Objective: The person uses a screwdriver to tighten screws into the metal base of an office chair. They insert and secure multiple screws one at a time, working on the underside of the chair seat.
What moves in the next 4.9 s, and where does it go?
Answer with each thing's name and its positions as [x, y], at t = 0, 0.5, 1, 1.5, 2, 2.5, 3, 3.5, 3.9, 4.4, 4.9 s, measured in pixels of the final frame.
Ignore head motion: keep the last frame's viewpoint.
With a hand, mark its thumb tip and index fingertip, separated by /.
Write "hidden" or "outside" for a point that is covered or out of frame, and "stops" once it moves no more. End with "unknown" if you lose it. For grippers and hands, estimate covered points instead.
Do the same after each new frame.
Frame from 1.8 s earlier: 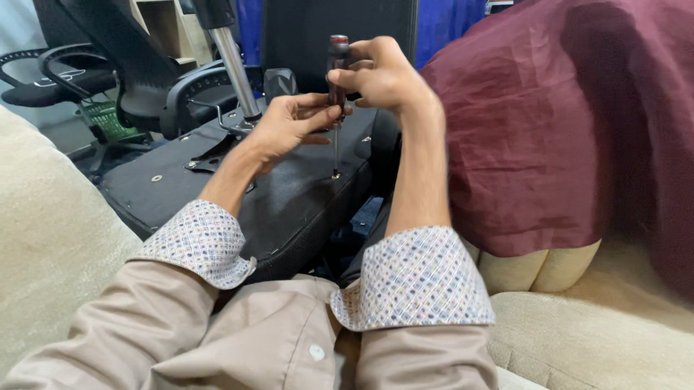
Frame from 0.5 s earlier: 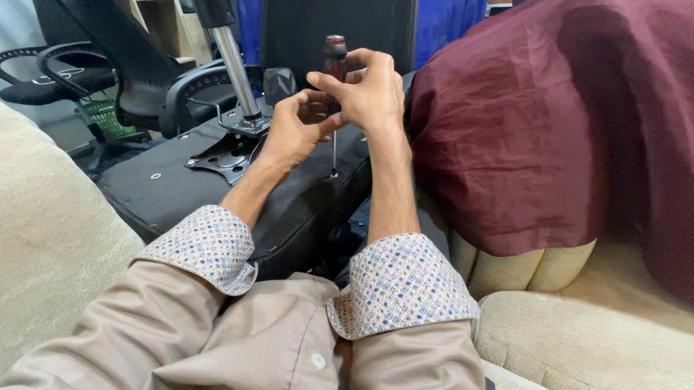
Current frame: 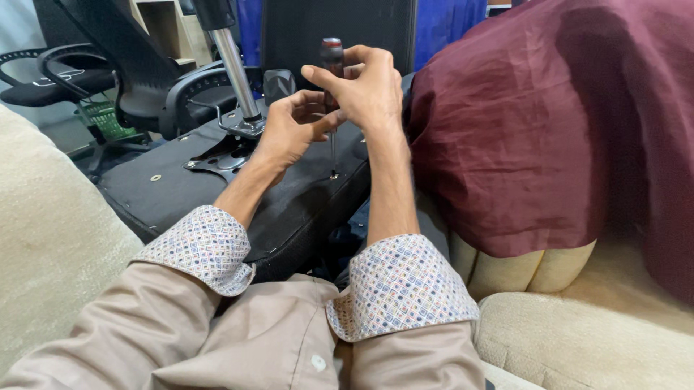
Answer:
left hand: [342, 115]/[334, 104] [347, 118]/[335, 103] [345, 119]/[338, 107] [344, 116]/[335, 107] [342, 116]/[337, 109] [341, 115]/[332, 108] [340, 114]/[335, 109] [344, 118]/[336, 107] [335, 113]/[350, 118] [329, 107]/[346, 117] [328, 106]/[343, 117]
right hand: [314, 75]/[341, 63] [321, 77]/[343, 63] [322, 73]/[345, 60] [324, 71]/[348, 62] [323, 72]/[341, 61] [323, 72]/[344, 65] [319, 72]/[339, 59] [325, 63]/[344, 58] [329, 54]/[340, 39] [329, 63]/[340, 44] [332, 61]/[342, 41]

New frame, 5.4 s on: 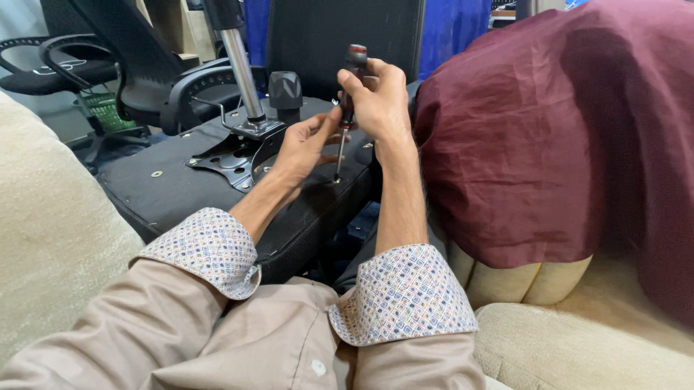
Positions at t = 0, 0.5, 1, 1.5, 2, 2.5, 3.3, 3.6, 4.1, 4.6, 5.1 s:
left hand: [338, 112]/[350, 122] [342, 116]/[351, 123] [338, 113]/[348, 118] [338, 114]/[353, 124] [341, 115]/[352, 123] [343, 121]/[349, 121] [337, 117]/[351, 131] [340, 122]/[350, 123] [345, 125]/[351, 125] [337, 120]/[341, 117] [338, 128]/[343, 123]
right hand: [338, 72]/[346, 71] [337, 71]/[343, 70] [334, 72]/[343, 60] [337, 76]/[347, 64] [336, 73]/[344, 67] [337, 74]/[352, 59] [331, 65]/[338, 73] [328, 81]/[350, 77] [325, 79]/[346, 88] [324, 79]/[346, 72] [330, 82]/[335, 81]

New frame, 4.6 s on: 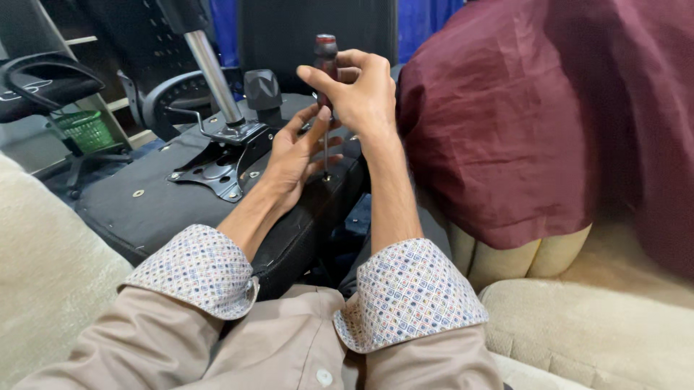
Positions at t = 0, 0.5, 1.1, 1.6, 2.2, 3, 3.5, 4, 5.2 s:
screwdriver with dark red and black handle: [325, 99] [332, 102] [327, 109] [329, 111] [340, 112] [337, 112] [335, 111] [333, 111] [330, 112]
left hand: [323, 116]/[327, 112] [325, 124]/[330, 117] [319, 125]/[341, 129] [323, 124]/[350, 128] [327, 124]/[350, 133] [338, 132]/[340, 120] stops
right hand: [306, 74]/[328, 65] [312, 77]/[318, 76] [320, 94]/[325, 84] [313, 81]/[322, 69] [323, 84]/[331, 84] [313, 98]/[336, 89] [321, 99]/[345, 89] [314, 94]/[345, 76] [313, 90]/[329, 71]

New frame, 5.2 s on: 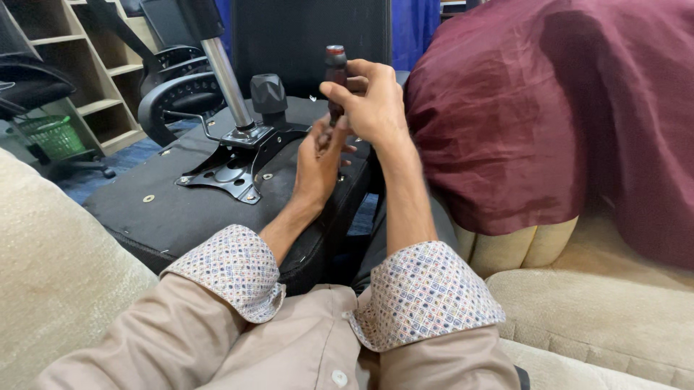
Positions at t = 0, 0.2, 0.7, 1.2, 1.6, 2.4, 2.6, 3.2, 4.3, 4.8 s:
right hand: [323, 85]/[335, 67] [316, 93]/[340, 81] [320, 91]/[341, 76] [321, 92]/[342, 85] [320, 93]/[348, 84] [322, 88]/[344, 71] [316, 87]/[347, 70] [325, 78]/[332, 66] [325, 88]/[343, 69] [327, 85]/[341, 66]

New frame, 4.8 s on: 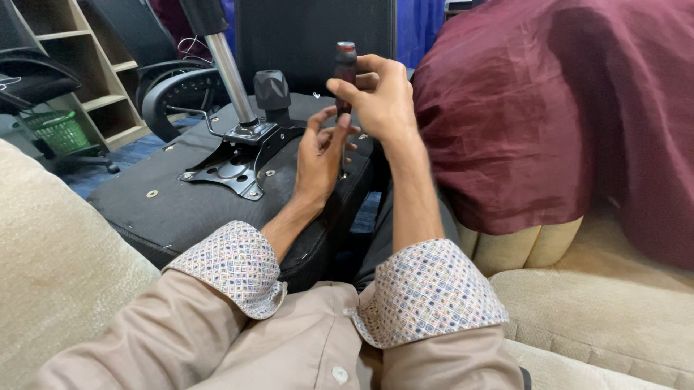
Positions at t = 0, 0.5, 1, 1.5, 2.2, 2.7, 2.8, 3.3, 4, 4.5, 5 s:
left hand: [344, 124]/[338, 112] [349, 126]/[341, 115] [350, 126]/[341, 115] [348, 123]/[340, 117] [339, 116]/[358, 123] [340, 118]/[354, 122] [336, 119]/[344, 116] stops
right hand: [331, 81]/[345, 62] [329, 81]/[348, 70] [327, 83]/[349, 68] [333, 93]/[354, 72] [333, 73]/[344, 56] [333, 75]/[337, 75] [334, 80]/[337, 73] [335, 80]/[346, 57] [331, 89]/[350, 82] [330, 87]/[350, 77] [329, 82]/[346, 72]

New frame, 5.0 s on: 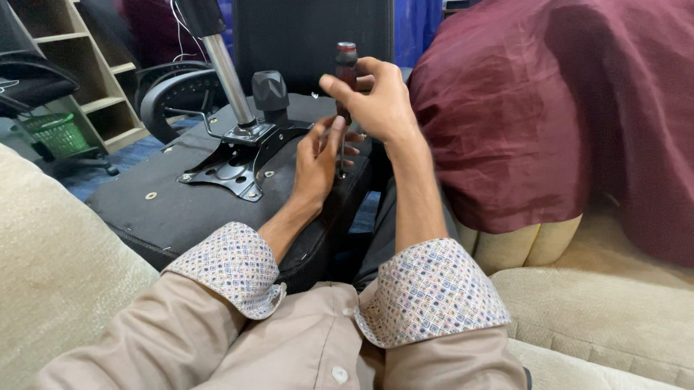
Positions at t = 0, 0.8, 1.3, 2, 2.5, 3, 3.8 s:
screwdriver with dark red and black handle: [344, 104] [345, 106] [341, 102] [346, 107] [352, 98] [340, 120] [377, 94]
left hand: [338, 122]/[347, 117] [354, 125]/[334, 109] [344, 112]/[338, 100] [349, 127]/[338, 113] [324, 122]/[338, 139] [340, 133]/[325, 122] [331, 221]/[328, 162]
right hand: [326, 84]/[343, 73] [329, 76]/[350, 54] [338, 71]/[341, 36] [335, 81]/[349, 50] [363, 62]/[391, 50] [347, 126]/[355, 101] [390, 61]/[412, 44]

